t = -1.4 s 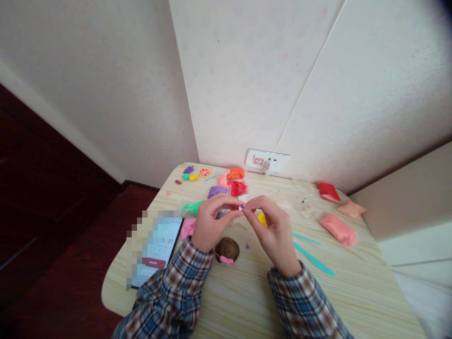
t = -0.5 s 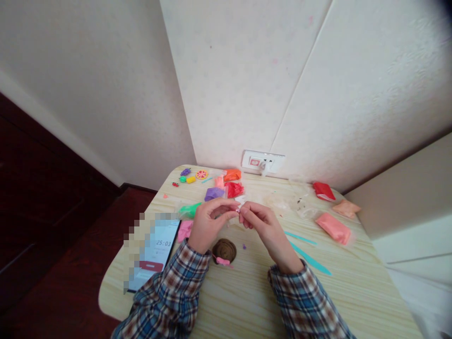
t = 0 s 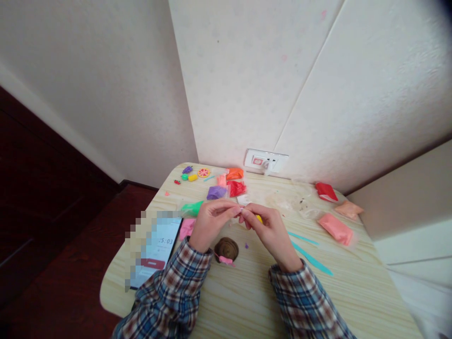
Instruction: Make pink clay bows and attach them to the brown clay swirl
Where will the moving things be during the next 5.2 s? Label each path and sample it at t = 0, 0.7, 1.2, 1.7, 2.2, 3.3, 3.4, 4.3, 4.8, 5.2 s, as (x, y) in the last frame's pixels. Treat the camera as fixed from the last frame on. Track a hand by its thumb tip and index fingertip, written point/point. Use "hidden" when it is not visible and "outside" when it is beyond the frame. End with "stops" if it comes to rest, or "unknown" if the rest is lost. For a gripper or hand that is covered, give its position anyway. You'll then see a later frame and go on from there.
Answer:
brown clay swirl: (227, 250) (227, 250) (227, 250) (227, 250) (227, 250) (227, 250) (227, 250) (252, 232) (247, 228) (247, 231)
pink clay bow: (225, 260) (225, 260) (225, 260) (225, 260) (225, 260) (225, 260) (225, 260) (258, 235) (251, 231) (250, 234)
small pink clay strip: (241, 210) (233, 207) (219, 197) (212, 191) (219, 195) (216, 194) (216, 194) (220, 196) stops
left hand: (243, 210)/(243, 212) (237, 206)/(237, 201) (222, 194)/(223, 194) (212, 190)/(212, 187) (223, 194)/(219, 188) (220, 191)/(220, 193) (220, 191)/(217, 196) (224, 196)/(222, 192) (222, 194)/(221, 198) (224, 196)/(223, 193)
right hand: (240, 210)/(240, 226) (249, 209)/(249, 220) (254, 206)/(250, 213) (248, 213)/(247, 219) (246, 215)/(244, 221) (230, 283)/(227, 239) (225, 281)/(224, 240) (251, 236)/(251, 224) (246, 232)/(246, 221) (248, 237)/(249, 217)

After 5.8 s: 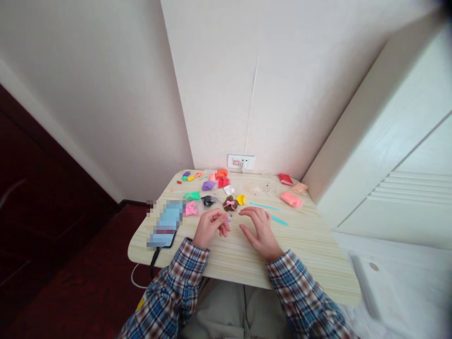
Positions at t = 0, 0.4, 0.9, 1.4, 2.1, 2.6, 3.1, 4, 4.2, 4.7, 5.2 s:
small pink clay strip: (226, 218) (233, 219) (238, 226) (236, 229) (232, 219) (235, 219) (234, 225) (230, 223) (227, 222) (226, 216) (236, 223)
left hand: (230, 214)/(227, 221) (237, 220)/(238, 221) (243, 229)/(243, 232) (241, 229)/(236, 236) (235, 219)/(239, 222) (233, 220)/(238, 220) (236, 222)/(237, 229) (237, 221)/(235, 225) (233, 217)/(231, 225) (226, 212)/(229, 219) (239, 223)/(241, 229)
right hand: (242, 226)/(239, 218) (242, 227)/(241, 223) (239, 229)/(237, 226) (237, 234)/(237, 232) (237, 229)/(226, 220) (246, 223)/(236, 211) (235, 230)/(228, 218) (242, 227)/(236, 208) (248, 224)/(238, 208) (247, 228)/(232, 217) (242, 227)/(232, 214)

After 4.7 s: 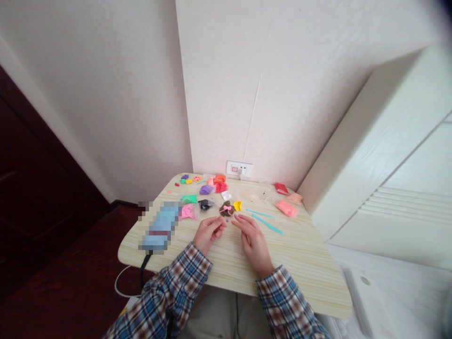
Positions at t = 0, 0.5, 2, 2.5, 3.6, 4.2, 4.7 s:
small pink clay strip: (222, 220) (232, 227) (232, 222) (235, 230) (221, 213) stops
left hand: (223, 216)/(226, 223) (236, 227)/(237, 233) (233, 229)/(233, 213) (236, 232)/(239, 220) (224, 215)/(224, 210) (225, 213)/(226, 210) (225, 213)/(226, 207)
right hand: (243, 233)/(228, 221) (238, 232)/(229, 218) (233, 234)/(229, 220) (236, 233)/(234, 235) (241, 229)/(230, 209) (229, 219)/(230, 209) (228, 219)/(230, 209)

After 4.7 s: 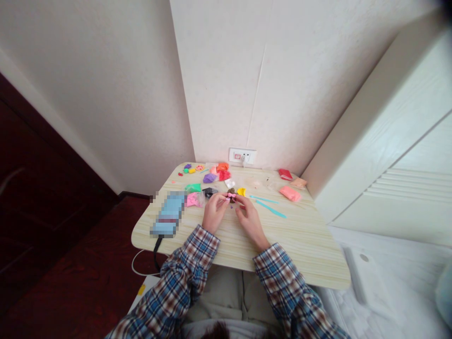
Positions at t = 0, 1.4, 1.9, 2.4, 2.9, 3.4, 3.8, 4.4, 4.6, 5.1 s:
small pink clay strip: (227, 198) (227, 198) (225, 199) (229, 205) (232, 211) (237, 218) (230, 213) (227, 210) stops
right hand: (232, 206)/(233, 196) (231, 207)/(233, 196) (232, 207)/(233, 195) (234, 205)/(235, 195) (233, 213)/(230, 210) (235, 218)/(236, 221) (233, 220)/(233, 212) (236, 215)/(235, 210) stops

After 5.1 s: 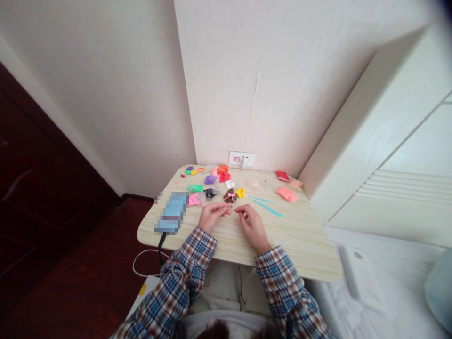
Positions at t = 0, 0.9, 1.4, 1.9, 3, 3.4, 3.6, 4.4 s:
brown clay swirl: (230, 197) (230, 197) (230, 196) (231, 202) (225, 208) (226, 207) stops
pink clay bow: (231, 196) (231, 196) (234, 195) (239, 199) (232, 203) (233, 203) (233, 202) (243, 207)
small pink clay strip: (226, 208) (216, 202) (211, 201) (212, 193) hidden hidden hidden hidden
left hand: (227, 206)/(228, 202) (217, 198)/(219, 203) (213, 200)/(217, 200) (213, 191)/(219, 191) (228, 202)/(227, 200) (228, 202)/(227, 200) (227, 202)/(226, 200) (223, 200)/(223, 196)
right hand: (234, 214)/(234, 208) (226, 199)/(239, 193) (230, 195)/(237, 194) (234, 200)/(236, 198) (231, 204)/(230, 203) (232, 203)/(232, 204) (231, 203)/(232, 203) (244, 205)/(244, 208)

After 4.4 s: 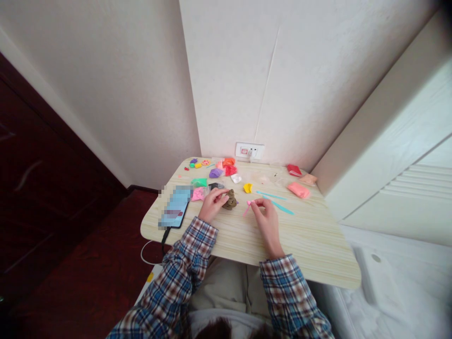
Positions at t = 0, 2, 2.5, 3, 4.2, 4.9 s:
brown clay swirl: (230, 200) (237, 193) stops
pink clay bow: (250, 203) (245, 215) (245, 215) (243, 219) stops
left hand: (229, 195)/(229, 191) (229, 182)/(228, 178) (232, 203)/(233, 193) (244, 218)/(240, 212) (238, 211)/(239, 205) (239, 212)/(239, 205)
right hand: (251, 201)/(251, 205) (253, 212)/(250, 214) (252, 213)/(247, 210) (240, 221)/(240, 218) (243, 217)/(246, 212) (239, 223)/(239, 212)

